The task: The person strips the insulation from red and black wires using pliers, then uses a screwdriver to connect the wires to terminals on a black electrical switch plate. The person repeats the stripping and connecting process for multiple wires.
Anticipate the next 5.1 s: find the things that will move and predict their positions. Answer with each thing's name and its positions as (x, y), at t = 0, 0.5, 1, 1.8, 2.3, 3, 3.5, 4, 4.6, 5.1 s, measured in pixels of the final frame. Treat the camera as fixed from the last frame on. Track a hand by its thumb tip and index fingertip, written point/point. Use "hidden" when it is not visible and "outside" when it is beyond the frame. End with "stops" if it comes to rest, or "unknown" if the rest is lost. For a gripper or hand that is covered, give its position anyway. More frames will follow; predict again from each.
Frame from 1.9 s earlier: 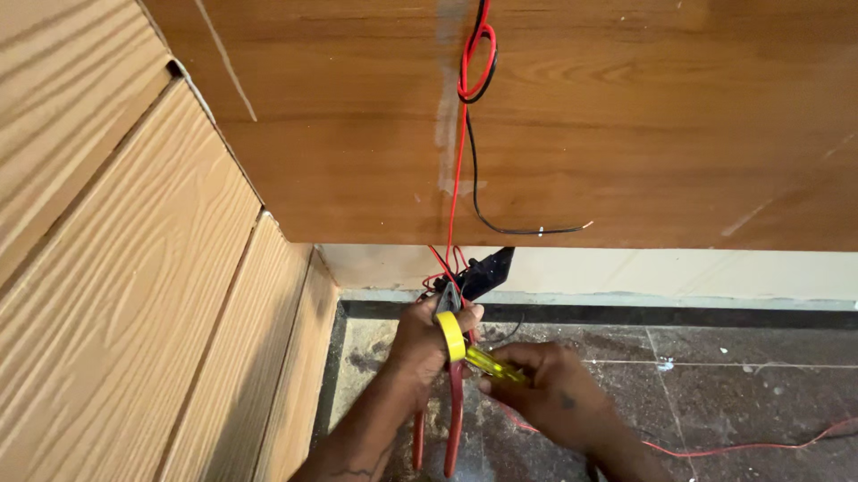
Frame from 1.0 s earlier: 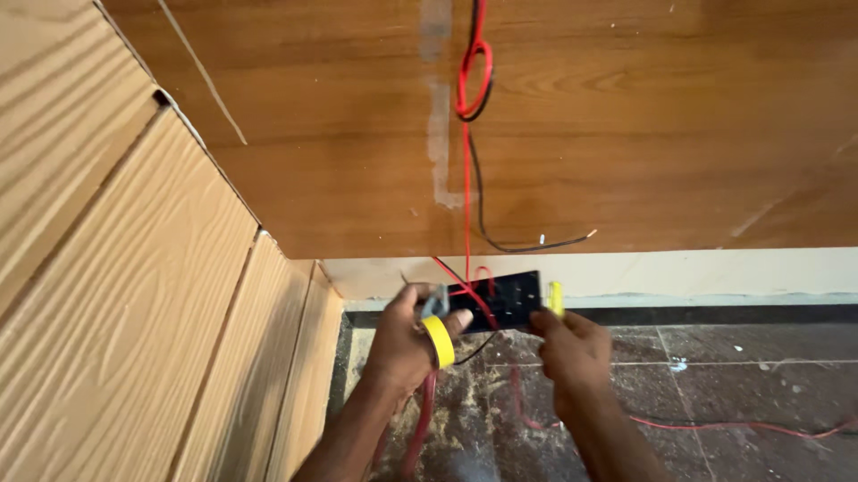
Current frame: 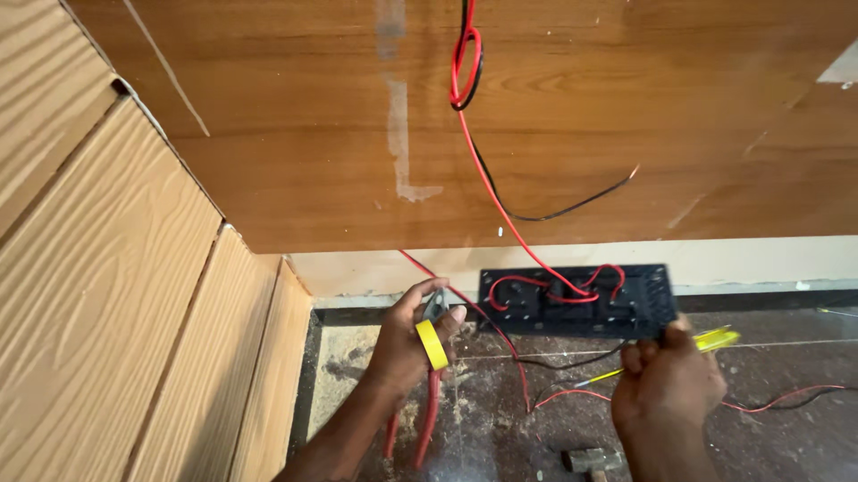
black switch plate: (576, 303) (543, 307) (506, 309) (469, 289) (474, 289) (471, 285) (467, 289) (475, 299) (483, 304) (472, 308)
yellow screwdriver: (664, 355) (635, 362) (639, 336) (547, 329) (533, 330) (528, 323) (519, 327) (612, 323) (541, 343) (543, 333)
red-handled pliers: (422, 375) (444, 390) (429, 405) (421, 387) (427, 391) (421, 379) (416, 379) (410, 377) (418, 382) (419, 391)
yellow tape roll: (432, 345) (418, 337) (394, 357) (392, 349) (398, 355) (398, 339) (398, 335) (389, 325) (384, 330) (387, 338)
long red wire: (496, 204) (449, 228) (431, 233) (436, 222) (451, 214) (449, 215) (456, 215) (416, 224) (387, 224) (406, 221)
short black wire: (570, 366) (570, 405) (605, 408) (512, 379) (506, 380) (499, 373) (493, 377) (527, 379) (501, 413) (488, 402)
left hand: (463, 312)/(451, 283) (429, 284)/(453, 311) (422, 300)/(444, 312) (402, 293)/(423, 306) (403, 297)/(425, 304) (401, 290)/(415, 305) (399, 287)/(414, 306) (392, 279)/(415, 302) (384, 280)/(420, 299) (392, 287)/(420, 296)
right hand: (675, 322)/(679, 323) (648, 329)/(642, 327) (639, 307)/(625, 322) (543, 335)/(589, 292) (540, 337)/(600, 316) (528, 329)/(581, 315) (520, 329)/(571, 318) (571, 305)/(571, 304) (507, 329)/(512, 317) (507, 328)/(507, 317)

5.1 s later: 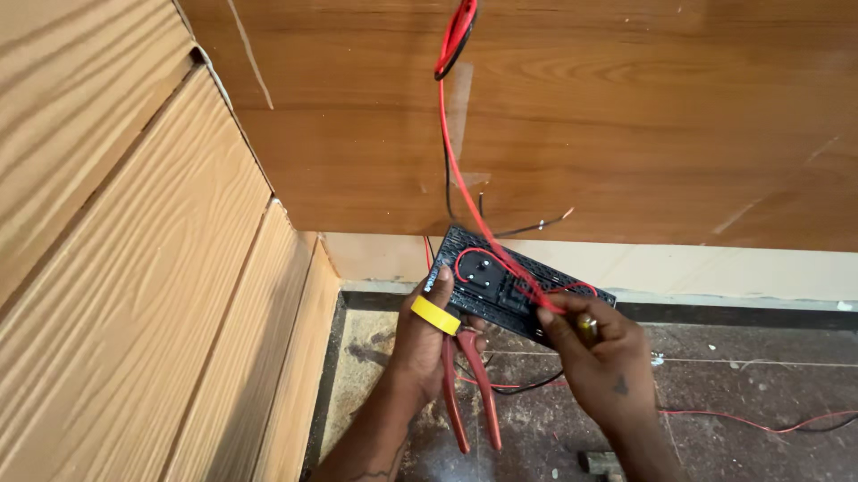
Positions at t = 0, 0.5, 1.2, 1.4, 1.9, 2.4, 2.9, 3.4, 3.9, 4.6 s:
black switch plate: (516, 295) (519, 331) (492, 320) (481, 305) (501, 374) (498, 329) (474, 318) (413, 320) stops
yellow screwdriver: (586, 325) (588, 321) (599, 321) (617, 326) (617, 328) (629, 344) (646, 331) (672, 349) (644, 361) (585, 351)
red-handled pliers: (465, 370) (445, 365) (426, 356) (416, 349) (435, 402) (453, 439) (454, 435) stops
yellow tape roll: (436, 316) (451, 307) (436, 293) (413, 281) (413, 342) (422, 421) (429, 413) (437, 405) stops
long black wire: (450, 214) (450, 214) (450, 214) (450, 214) (450, 214) (450, 214) (450, 214) (499, 233) (498, 253) (441, 249)
long red wire: (466, 201) (520, 209) (501, 211) (479, 200) (445, 207) stops
short black wire: (530, 387) (501, 424) (568, 306) (559, 326) (549, 325) (555, 325) (562, 301) (585, 312) (570, 320) (523, 321)
left hand: (441, 268)/(465, 279) (462, 270)/(471, 295) (444, 273)/(451, 269) (415, 261)/(422, 261) (417, 337)/(404, 335) (437, 401)/(406, 386) (564, 417)/(545, 421) (548, 277)/(555, 271) (527, 330)/(559, 309) (504, 319)/(521, 314)
right hand: (550, 317)/(548, 307) (548, 319)/(564, 281) (554, 308)/(550, 309) (572, 309)/(572, 296) (571, 317)/(575, 319) (578, 328)/(574, 319) (597, 311)/(594, 301) (618, 328)/(617, 315) (593, 328)/(596, 314) (542, 335)/(544, 329)

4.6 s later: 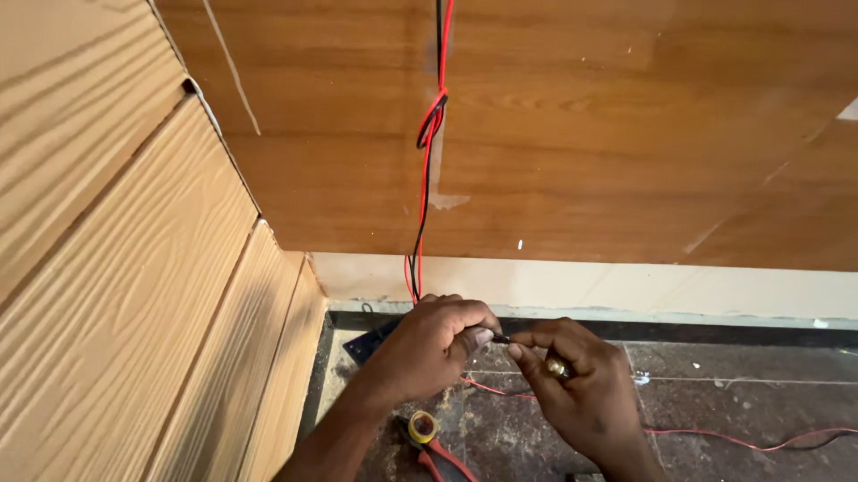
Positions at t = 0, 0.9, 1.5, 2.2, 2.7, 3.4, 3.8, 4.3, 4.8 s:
yellow screwdriver: (556, 367) (558, 343) (549, 365) (537, 363) (545, 344) (584, 392) (578, 431) (555, 399) (540, 363)
long black wire: (414, 268) (425, 269) (421, 271) (437, 274) (434, 272) (430, 276) (426, 273) (426, 269) (430, 275)
short black wire: (497, 337) (495, 327) (486, 314) (494, 315) (491, 320) (488, 316) (484, 314) (486, 315) (491, 321)
left hand: (479, 336)/(495, 331) (474, 327)/(494, 320) (486, 312)/(488, 310) (478, 319)/(495, 313) (485, 319)/(495, 317) (482, 315)/(489, 316) (481, 312)/(484, 313) (483, 312)/(488, 310) (475, 323)/(490, 323)
right hand: (516, 351)/(518, 346) (524, 335)/(508, 331) (491, 341)/(508, 322) (500, 346)/(511, 323) (507, 332)/(504, 357) (570, 352)/(572, 372) (521, 369)/(526, 381) (527, 366)/(534, 352) (497, 322)/(507, 320)

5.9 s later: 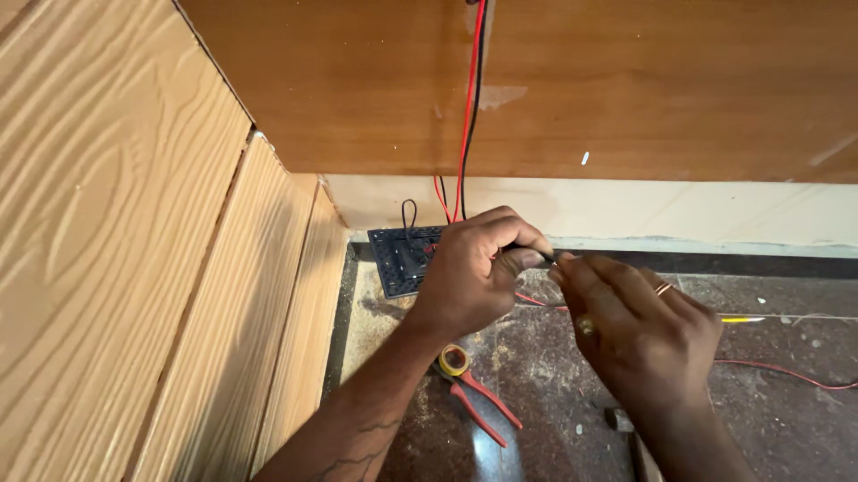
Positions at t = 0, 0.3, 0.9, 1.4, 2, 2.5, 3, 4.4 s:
black switch plate: (418, 260) (418, 260) (418, 260) (418, 260) (483, 255) (510, 253) (493, 242) (463, 234)
yellow screwdriver: (650, 323) (585, 342) (593, 345) (623, 288) (605, 355) (732, 254) (660, 251) (657, 297)
long black wire: (463, 198) (469, 194) (486, 183) (519, 183) (617, 173) (683, 234) stops
long red wire: (466, 127) (466, 127) (466, 127) (466, 127) (511, 127) (507, 112) (526, 122) (597, 102)
left hand: (518, 256)/(543, 251) (524, 258)/(555, 253) (540, 250)/(556, 246) (522, 244)/(502, 246) (504, 257)/(499, 248) (504, 238)/(517, 233) (492, 234)/(490, 221) (492, 278)/(484, 235)
right hand: (561, 277)/(571, 263) (556, 275)/(560, 279) (578, 263)/(569, 286) (576, 260)/(566, 288) (555, 306)/(563, 334) (737, 247)/(759, 224) (648, 238)/(709, 227) (673, 285)/(671, 296)

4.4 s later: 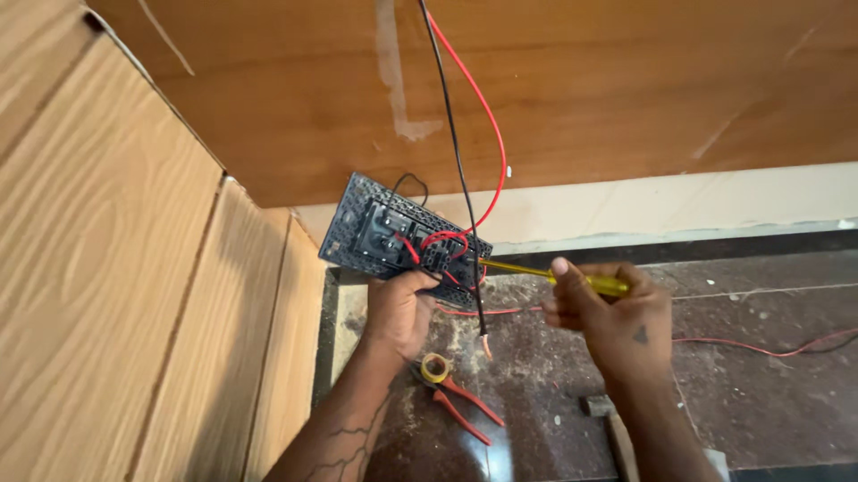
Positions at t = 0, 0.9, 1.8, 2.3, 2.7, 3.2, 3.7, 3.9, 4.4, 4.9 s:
black switch plate: (406, 244) (396, 237) (391, 224) (391, 226) (392, 229) (394, 225) (387, 221) (383, 221) (429, 256) (431, 253)
yellow screwdriver: (556, 276) (523, 277) (511, 278) (508, 279) (554, 261) (508, 270) (506, 287) (501, 286) (535, 262) (520, 256)
long black wire: (469, 208) (469, 208) (469, 208) (469, 208) (469, 208) (440, 196) (452, 214) (435, 227) (471, 211) (470, 198)
long red wire: (496, 127) (489, 136) (504, 134) (497, 142) (487, 130) (501, 144) (495, 138) (495, 147) (505, 143) (489, 136)
short black wire: hidden (469, 295) (462, 295) (467, 294) (466, 292) (464, 288) (461, 284) (454, 278) (477, 256) (461, 247)
left hand: (433, 278)/(423, 242) (421, 271)/(408, 239) (417, 263)/(404, 226) (419, 262)/(407, 229) (412, 261)/(402, 232) (418, 265)/(417, 240) (407, 261)/(403, 232) (407, 261)/(400, 239) (415, 278)/(433, 248) (407, 275)/(431, 234)
right hand: (564, 264)/(570, 274) (524, 273)/(522, 271) (517, 277)/(525, 287) (509, 289)/(515, 291) (525, 292)/(531, 292) (460, 280)/(459, 287) (483, 259)/(451, 311) (450, 308)/(464, 326) (497, 275)/(507, 272) (476, 262)/(474, 252)

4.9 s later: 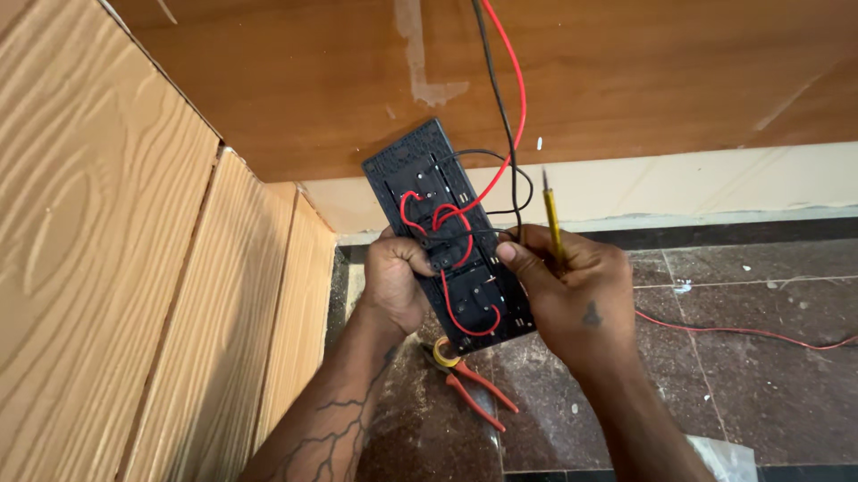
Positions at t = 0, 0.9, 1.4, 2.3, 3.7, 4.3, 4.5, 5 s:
black switch plate: (450, 236) (442, 237) (436, 234) (422, 218) (365, 186) (393, 188) stops
yellow screwdriver: (556, 244) (534, 251) (521, 258) (541, 262) (531, 282) (517, 282) stops
long black wire: (513, 174) (497, 184) (474, 195) (487, 197) (457, 174) (479, 172) (482, 168) (478, 163)
long red wire: (521, 100) (522, 110) (546, 124) (565, 107) (518, 86) (535, 98) stops
short black wire: (487, 232) (476, 241) (460, 265) (482, 239) (444, 206) (460, 229) stops
left hand: (423, 262)/(450, 215) (420, 262)/(449, 219) (423, 260)/(418, 225) (451, 262)/(473, 231) (400, 242)/(411, 178) (410, 253)/(426, 216) (411, 252)/(429, 213) (406, 235)/(423, 206)
right hand: (504, 249)/(502, 237) (487, 258)/(487, 250) (482, 278)/(482, 271) (483, 259)/(490, 265) (528, 299)/(538, 280) (516, 291)/(534, 286) (517, 294)/(539, 289) (513, 291)/(530, 284)

